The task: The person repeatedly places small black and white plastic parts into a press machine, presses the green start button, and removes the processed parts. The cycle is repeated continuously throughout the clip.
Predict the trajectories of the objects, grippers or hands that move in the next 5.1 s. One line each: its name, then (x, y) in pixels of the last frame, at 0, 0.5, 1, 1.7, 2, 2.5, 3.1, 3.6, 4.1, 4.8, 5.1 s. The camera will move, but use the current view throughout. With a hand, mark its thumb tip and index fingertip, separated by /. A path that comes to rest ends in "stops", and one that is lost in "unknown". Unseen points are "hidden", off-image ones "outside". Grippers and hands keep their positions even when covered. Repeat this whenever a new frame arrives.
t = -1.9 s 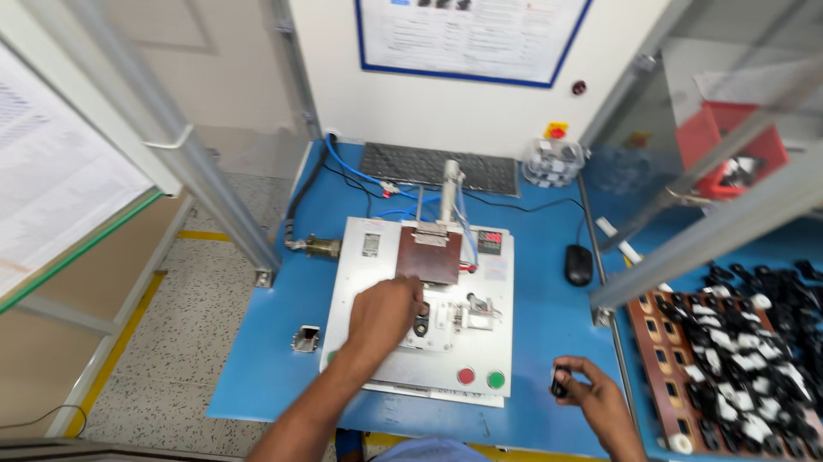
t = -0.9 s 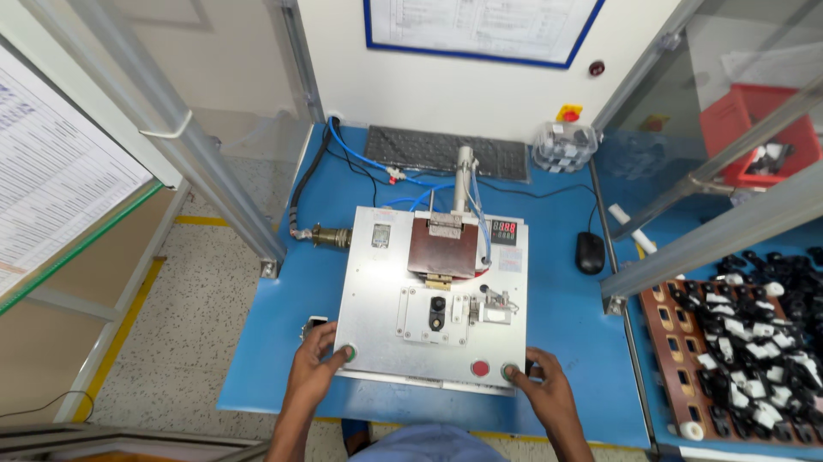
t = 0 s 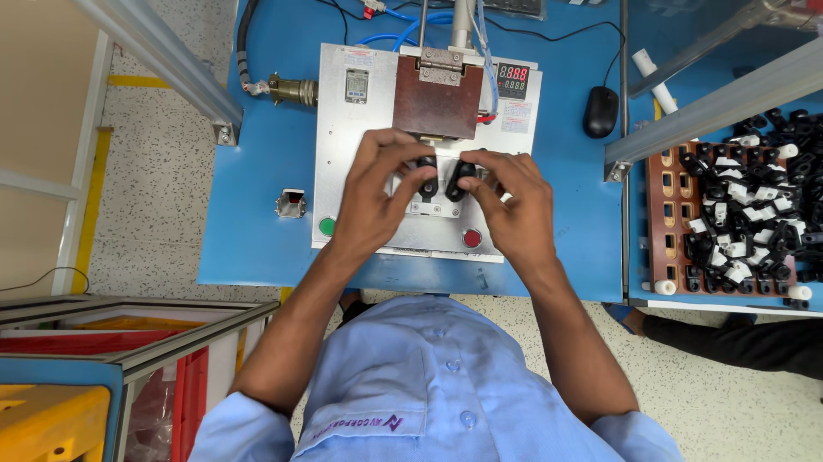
black and white plastic part: (428, 177) (328, 202) (337, 207) outside hidden hidden hidden hidden hidden hidden hidden
black and white plastic part: (460, 180) (430, 172) (437, 169) (426, 179) stops
black and white plastic part: hidden hidden hidden hidden hidden hidden hidden hidden (678, 192) (527, 232) (533, 232)
left hand: (425, 172)/(421, 146) (340, 216)/(328, 198) (346, 231)/(286, 196) outside (135, 312)/(103, 307) (339, 224)/(330, 191) (384, 196)/(372, 163) (429, 160)/(412, 131) (410, 161)/(392, 135) (340, 203)/(308, 173) (342, 224)/(322, 201)
right hand: (462, 187)/(467, 159) (430, 172)/(451, 152) (437, 169)/(460, 162) (470, 202)/(493, 188) (492, 228)/(504, 217) (510, 231)/(502, 229) (537, 237)/(529, 226) (702, 202)/(721, 201) (664, 190)/(685, 189) (528, 226)/(525, 217) (508, 228)/(514, 217)

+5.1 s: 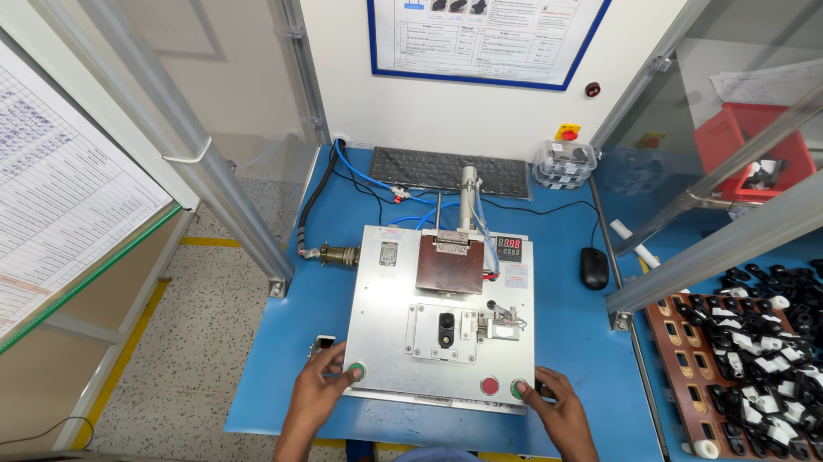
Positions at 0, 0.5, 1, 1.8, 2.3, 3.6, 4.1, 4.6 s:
black and white plastic part: (446, 330) (446, 330) (446, 330) (360, 347) (388, 358) (334, 351) hidden hidden
black and white plastic part: (545, 389) (541, 392) (571, 370) (448, 336) stops
left hand: (364, 372)/(347, 348) (360, 380)/(344, 357) (424, 364)/(414, 336) (358, 359)/(352, 342) (384, 381)/(364, 355) (349, 355)/(342, 340) (442, 333)/(439, 326) (435, 318)/(433, 303)
right hand: (520, 384)/(525, 373) (519, 394)/(528, 379) (569, 375)/(572, 352) (447, 337)/(464, 320) (455, 348)/(450, 337) (515, 397)/(512, 394) (510, 394)/(508, 383) (497, 398)/(502, 384)

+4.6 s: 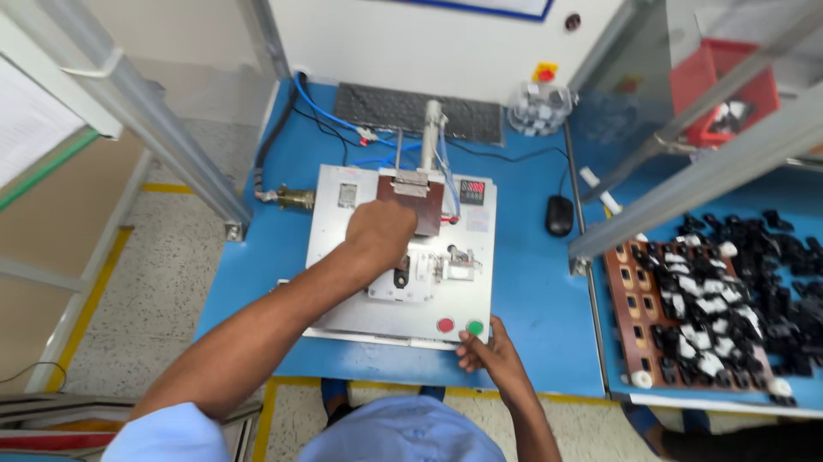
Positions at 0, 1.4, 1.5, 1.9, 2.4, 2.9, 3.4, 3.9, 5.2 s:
black and white plastic part: hidden (286, 324) (285, 328) (285, 326) (301, 307) (311, 275) (288, 327) (326, 337) hidden
black and white plastic part: (401, 271) (401, 271) (401, 271) (401, 271) (401, 271) (353, 258) (322, 310) (362, 312) hidden
black and white plastic part: hidden hidden hidden (675, 290) (644, 303) (426, 275) (415, 279) (420, 276) (412, 278)
left hand: (396, 258)/(394, 243) (314, 321)/(305, 309) (312, 324)/(304, 312) (310, 322)/(300, 312) (323, 308)/(312, 292) (344, 268)/(337, 248) (323, 317)/(317, 299) (363, 328)/(335, 295) (336, 311)/(319, 303)
right hand: (463, 331)/(469, 320) (481, 326)/(475, 318) (479, 329)/(473, 319) (661, 283)/(671, 284) (645, 309)/(656, 296) (429, 279)/(424, 258) (415, 278)/(437, 269) (426, 278)/(427, 272) (507, 325)/(492, 323)

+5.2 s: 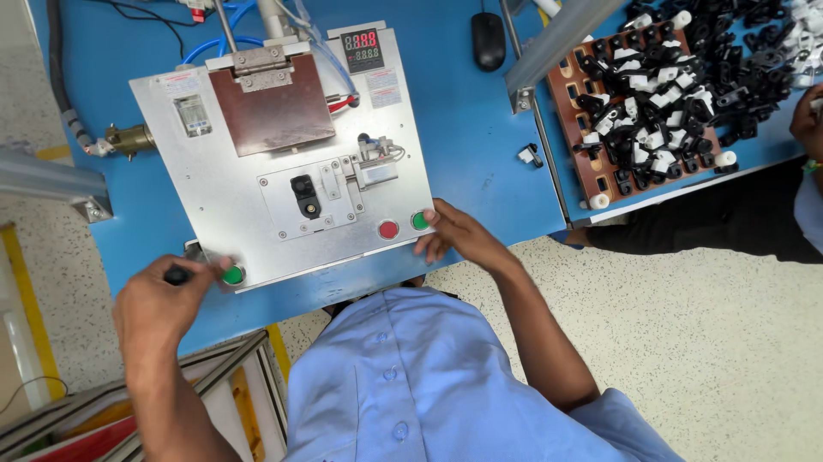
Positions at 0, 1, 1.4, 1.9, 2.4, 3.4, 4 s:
black and white plastic part: (306, 196) (306, 196) (306, 196) (306, 196) (306, 196) (306, 196) (113, 263)
black and white plastic part: (530, 155) (502, 166) (495, 181) (461, 210) (437, 209) (477, 175) (287, 214)
left hand: (228, 266)/(204, 265) (271, 187)/(262, 169) (267, 181)/(270, 167) (244, 221)/(226, 211) (236, 281)/(218, 281) (270, 239)/(246, 222) (97, 285)/(63, 269)
right hand: (435, 205)/(421, 206) (504, 163)/(509, 150) (493, 181)/(505, 167) (453, 200)/(453, 186) (417, 213)/(424, 202) (486, 176)/(483, 153) (297, 209)/(288, 178)

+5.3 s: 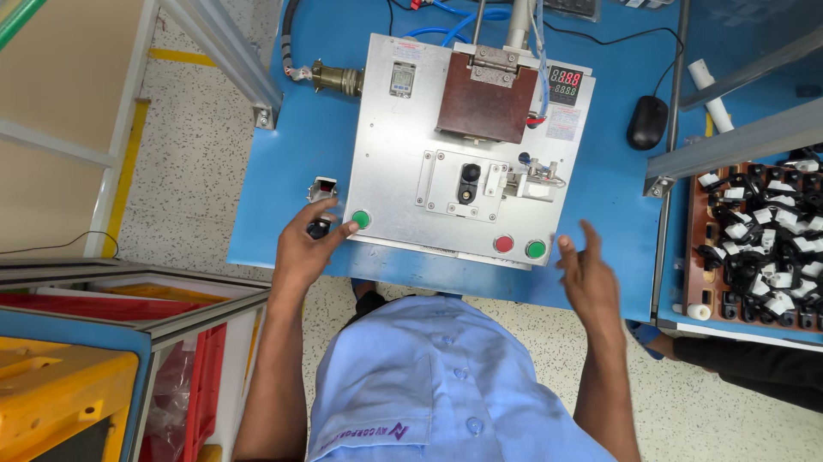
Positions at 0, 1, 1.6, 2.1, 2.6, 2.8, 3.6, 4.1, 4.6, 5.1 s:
black and white plastic part: (468, 184) (468, 184) (468, 184) (468, 184) (468, 184) (468, 184) (468, 184) (468, 184) (464, 183) (358, 207)
black and white plastic part: hidden hidden (691, 249) (591, 239) (559, 245) (553, 248) (552, 243) (610, 250) (503, 189) (465, 183)
left hand: (352, 227)/(340, 210) (386, 177)/(378, 165) (455, 172)/(443, 157) (447, 171)/(446, 160) (431, 173)/(419, 167) (355, 219)/(326, 216) (361, 232)/(338, 217) (362, 231)/(340, 212) (466, 170)/(458, 148) (368, 224)/(336, 204)
right hand: (559, 236)/(578, 217) (646, 240)/(664, 234) (690, 256)/(692, 244) (596, 235)/(601, 218) (560, 242)/(559, 226) (541, 242)/(542, 232) (526, 247)/(540, 234) (607, 243)/(618, 225) (506, 193)/(510, 163) (469, 181)/(496, 169)

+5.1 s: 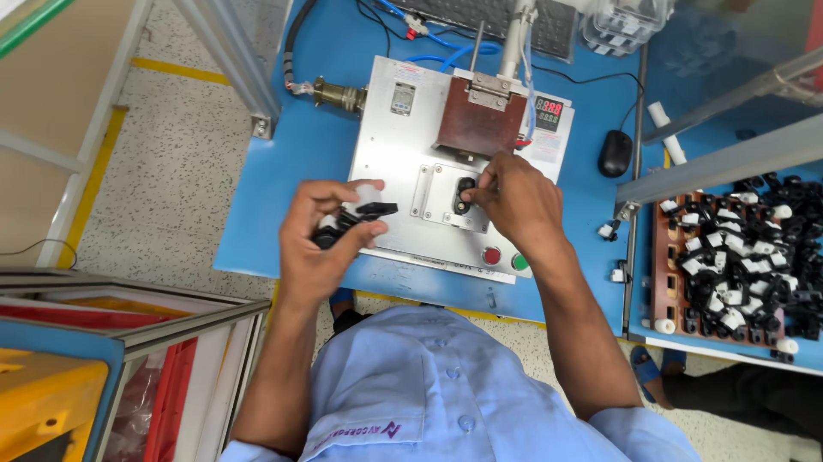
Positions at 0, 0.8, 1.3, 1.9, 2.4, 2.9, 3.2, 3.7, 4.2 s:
black and white plastic part: (374, 203) (300, 237) outside hidden hidden hidden hidden hidden hidden
left hand: (383, 218)/(356, 198) (329, 251)/(300, 241) outside (223, 268)/(200, 246) (368, 223)/(361, 192) (378, 218)/(368, 188) (474, 192)/(469, 170) (462, 190)/(447, 160) (465, 194)/(450, 168)
right hand: (468, 194)/(494, 184) (470, 193)/(493, 190) (515, 184)/(539, 181) (514, 249)/(534, 236) (527, 257)/(518, 249) (536, 259)/(525, 248) (621, 271)/(643, 270) (601, 270)/(620, 275) (610, 272)/(627, 265)

